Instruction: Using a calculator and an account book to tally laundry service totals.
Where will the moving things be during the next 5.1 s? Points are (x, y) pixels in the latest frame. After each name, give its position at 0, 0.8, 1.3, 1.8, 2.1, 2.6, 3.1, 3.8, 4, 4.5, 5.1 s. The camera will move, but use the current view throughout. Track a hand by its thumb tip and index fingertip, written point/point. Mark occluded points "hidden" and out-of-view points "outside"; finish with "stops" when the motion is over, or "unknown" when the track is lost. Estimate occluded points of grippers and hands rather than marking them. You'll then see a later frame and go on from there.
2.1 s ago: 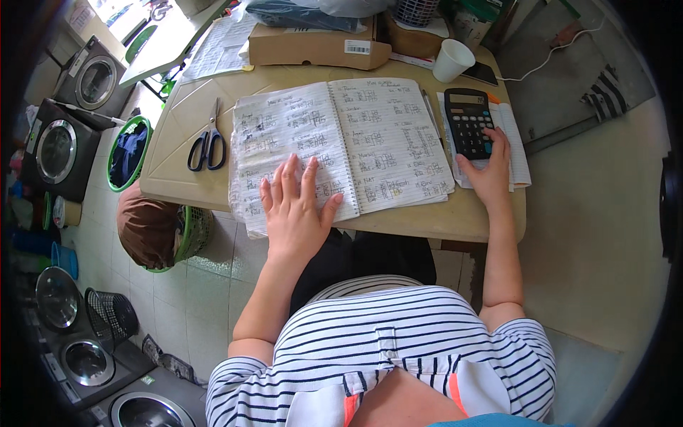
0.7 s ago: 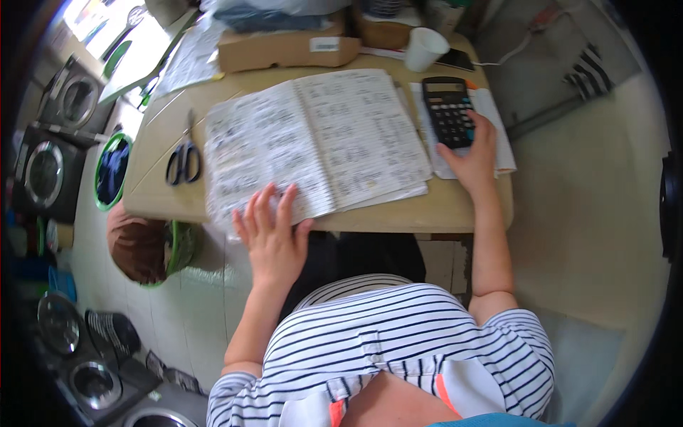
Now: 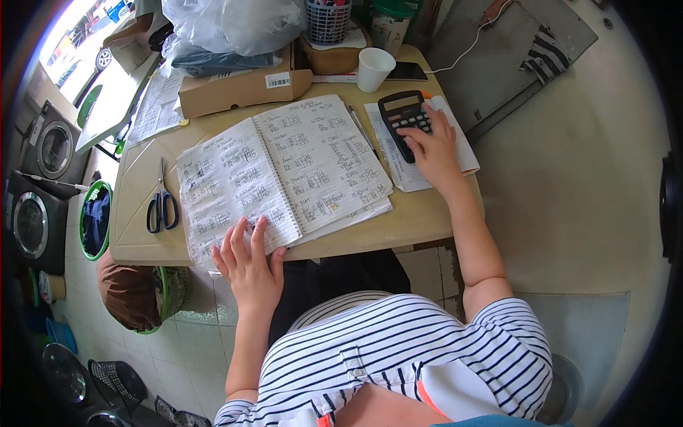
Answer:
left hand: (277, 247)/(259, 220) (284, 256)/(271, 237) (275, 263)/(264, 250) (274, 259)/(265, 249) (274, 260)/(265, 249) (287, 206)/(263, 182) (288, 185)/(263, 163) (287, 188)/(259, 160) (287, 187)/(259, 161) (285, 188)/(257, 162) (282, 193)/(261, 167)
right hand: (408, 138)/(403, 134) (447, 142)/(444, 143) (428, 146)/(426, 142) (407, 136)/(404, 135) (425, 138)/(420, 137) (442, 143)/(442, 147) (436, 144)/(437, 146) (410, 134)/(408, 129) (409, 136)/(410, 133) (442, 142)/(439, 145) (430, 146)/(429, 145)

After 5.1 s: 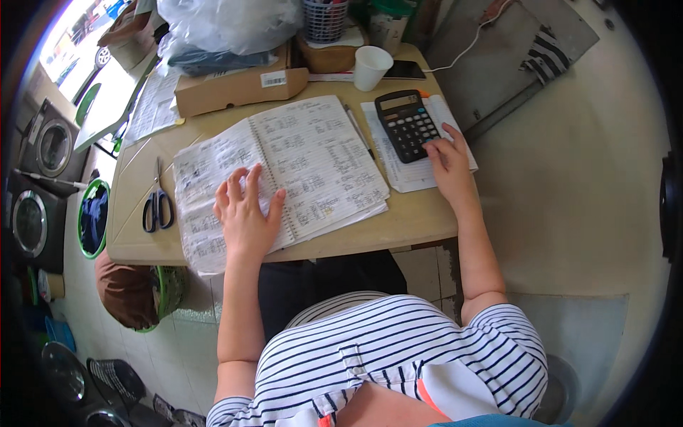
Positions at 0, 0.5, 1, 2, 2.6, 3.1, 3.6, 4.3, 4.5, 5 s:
left hand: (279, 193)/(258, 167) (280, 192)/(259, 166) (281, 199)/(250, 184) (279, 212)/(255, 191) (278, 213)/(253, 191) (279, 221)/(259, 210) (274, 220)/(259, 214) (284, 226)/(261, 215) (284, 225)/(260, 212) (284, 240)/(259, 223)
right hand: (430, 147)/(429, 145) (409, 143)/(405, 141) (442, 142)/(438, 142) (410, 140)/(408, 136) (436, 142)/(434, 140) (445, 141)/(443, 143) (410, 147)/(407, 144) (445, 139)/(441, 139) (442, 140)/(439, 140) (435, 144)/(435, 145)

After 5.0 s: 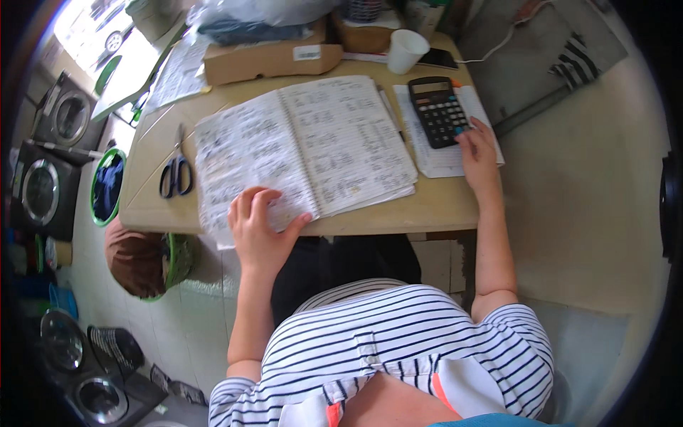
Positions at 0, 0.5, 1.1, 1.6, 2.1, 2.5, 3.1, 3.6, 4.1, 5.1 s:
left hand: (304, 216)/(280, 197) (304, 216)/(275, 191) (301, 216)/(275, 191) (350, 152)/(323, 114) unknown
right hand: (463, 134)/(462, 136) (434, 116)/(432, 115) (468, 130)/(466, 130) (461, 135)/(463, 136) (438, 133)/(435, 131) (445, 128)/(442, 126) (463, 137)/(463, 142) (436, 131)/(434, 127) (459, 125)/(454, 122) (435, 137)/(433, 134)

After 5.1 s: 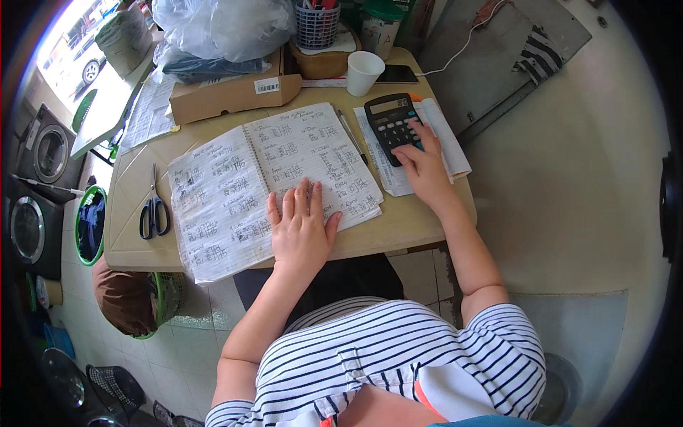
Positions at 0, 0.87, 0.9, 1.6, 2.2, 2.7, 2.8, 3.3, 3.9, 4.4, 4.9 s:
left hand: (335, 213)/(314, 184) (340, 226)/(323, 198) (341, 230)/(325, 201) unknown
right hand: (398, 153)/(396, 151) (428, 145)/(425, 147) (427, 145)/(425, 146) (393, 141)/(392, 139) (429, 143)/(424, 144) (423, 147)/(425, 151) (423, 147)/(425, 150) (401, 144)/(400, 141) (432, 138)/(431, 142) (421, 145)/(427, 151) (392, 141)/(390, 136)

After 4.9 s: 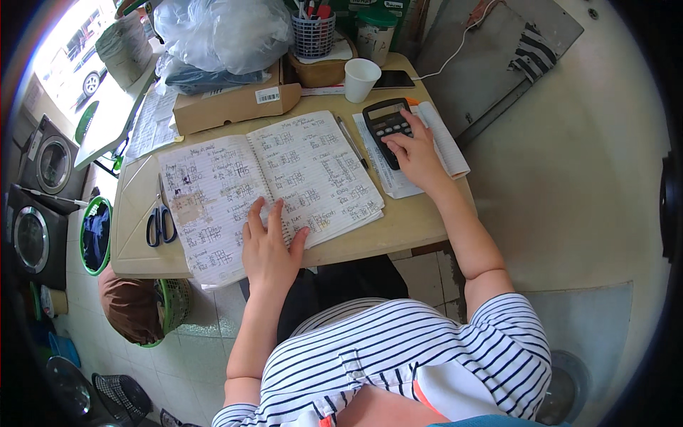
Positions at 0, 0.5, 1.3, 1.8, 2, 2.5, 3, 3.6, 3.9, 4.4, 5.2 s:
right hand: (390, 145)/(388, 140) (427, 147)/(426, 150) (405, 152)/(402, 150) (396, 139)/(393, 140) (412, 143)/(406, 141) (423, 149)/(426, 154) (416, 153)/(418, 149) (401, 155)/(402, 154) (415, 151)/(414, 152) (419, 149)/(422, 153) (397, 158)/(396, 156)

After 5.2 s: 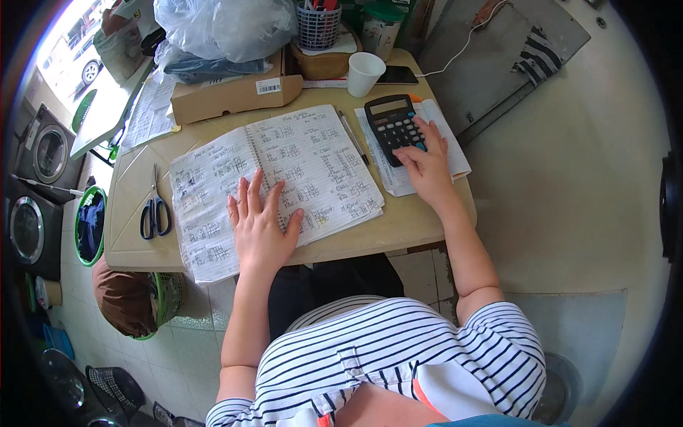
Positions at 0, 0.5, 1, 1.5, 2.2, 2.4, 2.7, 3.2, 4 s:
right hand: (399, 156)/(398, 154) (412, 144)/(408, 140) (428, 142)/(425, 140) (420, 147)/(425, 146) (406, 150)/(403, 145) (397, 150)/(394, 147) (405, 145)/(402, 144) (424, 146)/(426, 150) (269, 264)/(257, 244)

